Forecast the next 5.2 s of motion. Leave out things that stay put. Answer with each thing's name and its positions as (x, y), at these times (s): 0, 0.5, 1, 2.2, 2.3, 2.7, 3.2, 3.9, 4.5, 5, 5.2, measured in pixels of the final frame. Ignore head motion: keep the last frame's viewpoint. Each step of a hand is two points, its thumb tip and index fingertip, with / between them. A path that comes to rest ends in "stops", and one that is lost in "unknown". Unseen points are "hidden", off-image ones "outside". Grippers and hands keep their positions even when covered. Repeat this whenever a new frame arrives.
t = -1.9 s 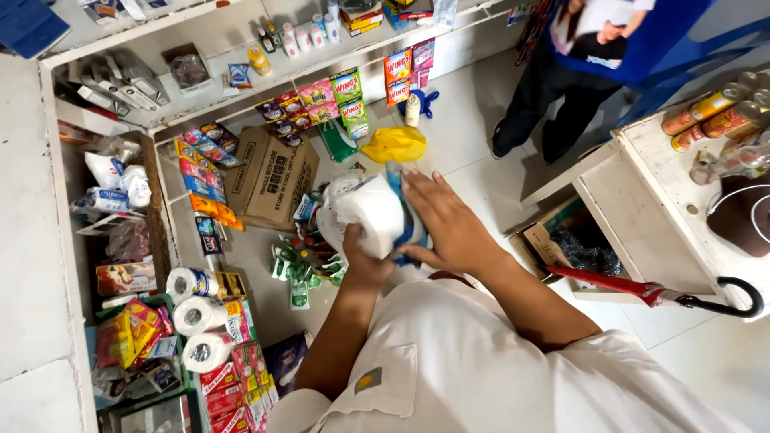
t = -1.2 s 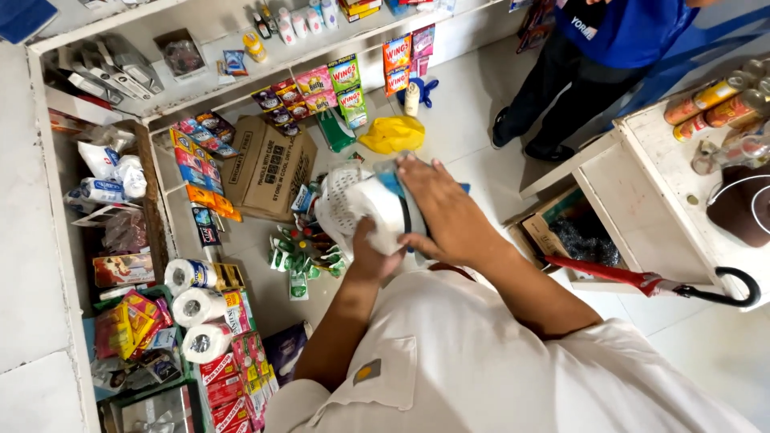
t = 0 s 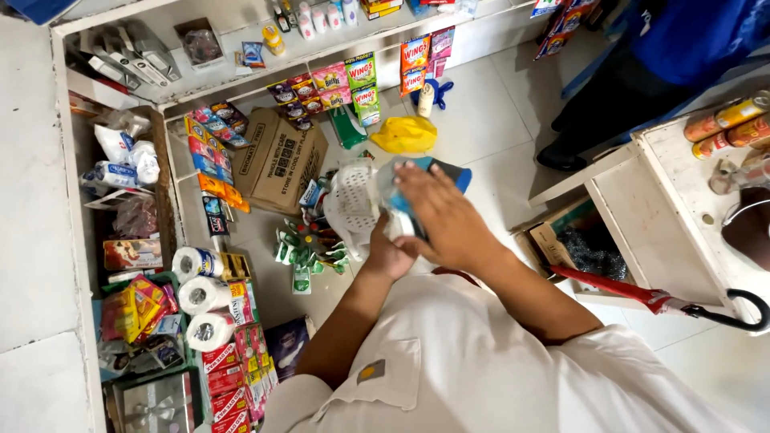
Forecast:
wrapped toilet paper roll with blue label: (397, 221) (387, 212) (381, 219) (388, 227) (374, 203) (375, 202) (390, 222) (397, 216) (402, 221) (405, 241) (402, 243)
blue and grey cloth: (415, 186) (412, 181) (407, 184) (409, 186) (407, 183) (407, 182) (417, 184) (414, 185) (420, 196) (409, 211) (401, 213)
left hand: (383, 197)/(395, 194) (366, 203)/(393, 197) (366, 201)/(395, 191) (364, 196)/(398, 177) (356, 197)/(393, 179) (357, 192)/(394, 178) (367, 202)/(399, 190) (376, 212)/(404, 169) (356, 213)/(392, 201) (379, 238)/(393, 199) (397, 248)/(393, 196)
right hand: (390, 251)/(394, 181) (389, 247)/(394, 180) (384, 258)/(387, 189) (394, 238)/(383, 200) (402, 230)/(389, 196) (405, 227)/(392, 198) (403, 228)/(389, 200) (409, 223)/(393, 188) (415, 255)/(406, 186) (415, 281)/(387, 219) (408, 282)/(384, 221)

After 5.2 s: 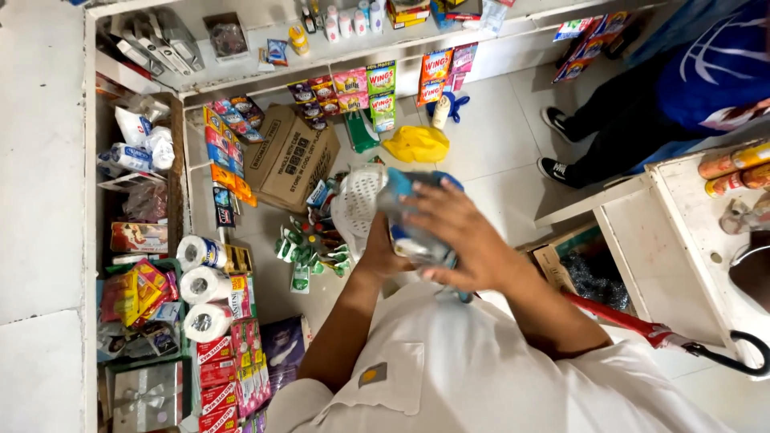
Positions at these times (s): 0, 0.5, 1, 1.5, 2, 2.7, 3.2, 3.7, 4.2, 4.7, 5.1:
wrapped toilet paper roll with blue label: (413, 244) (407, 238) (425, 220) (420, 235) (442, 234) (446, 229) (431, 234) (430, 232) (426, 209) (417, 221) (423, 216)
blue and grey cloth: (419, 213) (424, 217) (513, 192) (435, 204) (444, 194) (465, 202) (454, 200) (445, 215) (445, 219) (445, 213) (452, 230)
left hand: (408, 249)/(408, 197) (422, 268)/(397, 185) (435, 261)/(407, 184) (429, 261)/(405, 178) (448, 267)/(432, 191) (460, 251)/(449, 184) (446, 252)/(434, 177) (428, 265)/(414, 167) (436, 261)/(414, 169) (437, 239)/(414, 171) (439, 249)/(420, 176)
right hand: (420, 281)/(401, 219) (422, 282)/(409, 220) (525, 182)/(538, 176) (441, 239)/(430, 216) (465, 219)/(455, 202) (454, 231)/(471, 184) (446, 237)/(447, 211) (438, 261)/(448, 193) (441, 275)/(444, 210) (461, 306)/(434, 246) (468, 300)/(443, 226)

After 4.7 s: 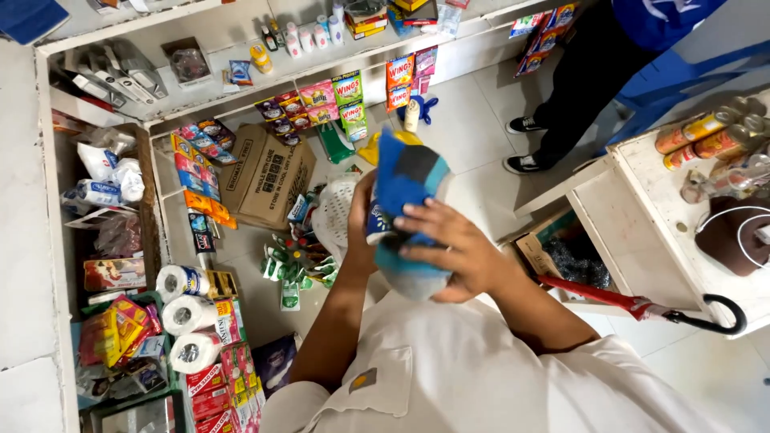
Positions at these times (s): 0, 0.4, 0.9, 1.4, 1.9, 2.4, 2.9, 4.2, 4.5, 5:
wrapped toilet paper roll with blue label: (387, 219) (393, 214) (407, 212) (412, 212) (431, 173) (421, 169) (404, 223) (435, 181) (436, 182) (364, 179)
blue and grey cloth: (410, 207) (418, 223) (423, 228) (424, 217) (452, 185) (450, 168) (425, 207) (475, 165) (465, 182) (415, 188)
left hand: (409, 234)/(379, 171) (411, 244)/(386, 175) (418, 268)/(405, 185) (427, 257)/(408, 175) (444, 204)/(414, 139) (448, 194)/(381, 143) (429, 223)/(351, 191) (441, 199)/(370, 179) (461, 199)/(385, 180) (392, 198)/(323, 182)
right hand: (435, 295)/(403, 241) (439, 288)/(409, 220) (438, 282)/(410, 220) (450, 266)/(417, 214) (476, 231)/(439, 195) (493, 204)/(443, 189) (484, 238)/(436, 235) (476, 190)/(432, 145) (449, 192)/(411, 154) (383, 188)/(352, 156)

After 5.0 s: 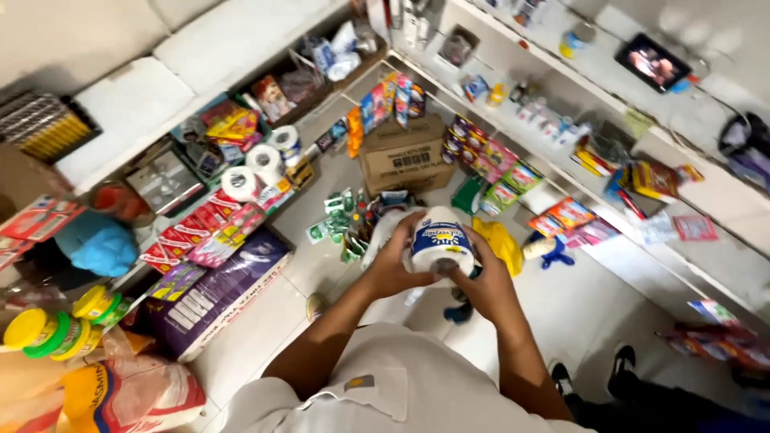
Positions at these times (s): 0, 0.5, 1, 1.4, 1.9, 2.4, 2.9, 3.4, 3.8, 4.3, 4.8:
wrapped toilet paper roll with blue label: (440, 244) (344, 194) outside outside outside outside hidden hidden hidden hidden hidden
blue and grey cloth: (461, 295) (390, 226) (146, 36) (34, 35) outside (61, 64) (333, 192) (491, 236) (530, 287) (537, 334) (478, 364)
left hand: (439, 278)/(422, 210) (359, 215)/(327, 185) (90, 102)/outside outside outside outside (338, 196)/(339, 179) (465, 245)/(477, 227) (514, 295)/(518, 292) (491, 287)/(525, 269) (479, 336)/(491, 340)
right hand: (444, 266)/(458, 223) (363, 190)/(370, 181) (122, 60)/(91, 1) outside outside (50, 75)/(32, 42) (326, 209)/(323, 166) (493, 249)/(498, 225) (506, 285)/(523, 260) (517, 325)/(538, 317) (454, 374)/(505, 373)

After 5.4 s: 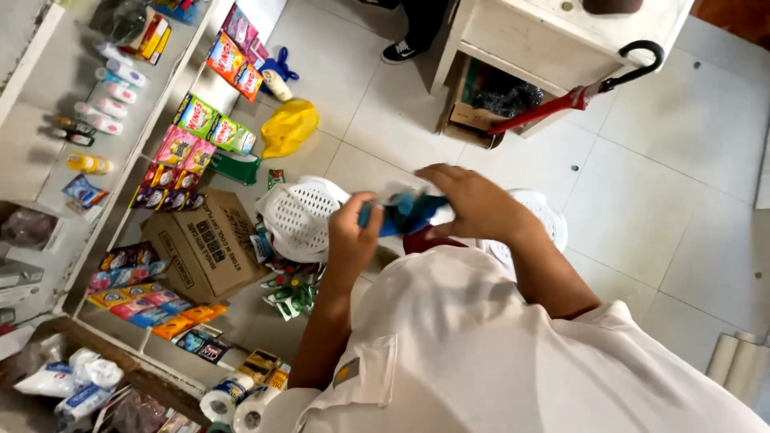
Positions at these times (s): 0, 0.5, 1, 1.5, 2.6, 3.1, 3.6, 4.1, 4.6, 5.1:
blue and grey cloth: (404, 212) (343, 237) (299, 229) (291, 258) (290, 348) (263, 340) (280, 319) (289, 298) (254, 243) (260, 224)
wrapped toilet paper roll with blue label: (225, 398) (225, 398) (225, 398) (225, 398) (225, 398) (225, 398) (225, 398) (223, 400) (160, 325) (171, 254)
left hand: (380, 207)/(382, 201) (278, 246)/(279, 241) (307, 234)/(282, 231) (315, 265)/(293, 261) (302, 349)/(292, 347) (223, 392)/(218, 401) (229, 375)/(216, 390) (237, 377)/(233, 396) (198, 335)/(191, 341) (237, 252)/(132, 298)
right hand: (429, 236)/(418, 177) (399, 206)/(398, 203) (316, 218)/(285, 208) (324, 248)/(287, 257) (329, 340)/(288, 340) (269, 338)/(263, 329) (286, 318)/(276, 313) (296, 301)/(287, 294) (256, 242)/(239, 226) (244, 217)/(210, 197)

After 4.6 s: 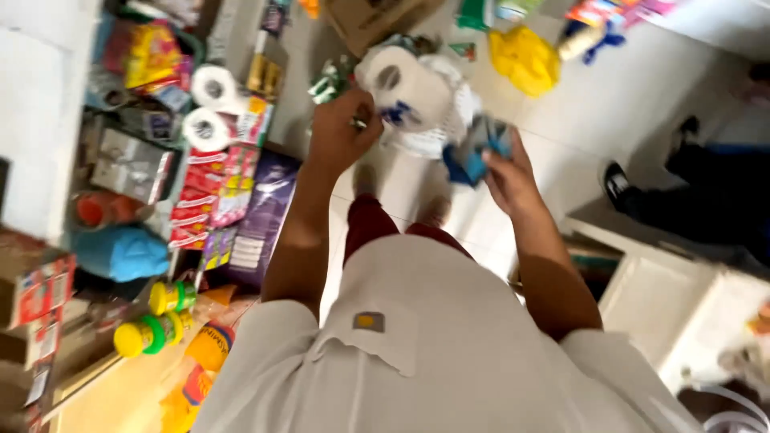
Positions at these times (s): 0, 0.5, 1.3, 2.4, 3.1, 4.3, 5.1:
blue and grey cloth: (475, 152) (537, 197) (627, 215) (616, 237) (605, 244) (627, 241) (629, 212)
wrapped toilet paper roll with blue label: (403, 90) (558, 162) (601, 157) (601, 176) (601, 182) (593, 189) (586, 176)
left hand: (375, 115)/(371, 112) (537, 211)/(484, 106) (566, 153)/(568, 126) (543, 170)/(568, 161) (544, 175)/(565, 164) (543, 173)/(566, 172) (531, 160)/(559, 163)
right hand: (480, 157)/(492, 129) (556, 190)/(563, 129) (606, 244)/(651, 185) (605, 258)/(617, 220) (595, 255)/(609, 227) (606, 266)/(613, 241) (624, 237)/(619, 217)

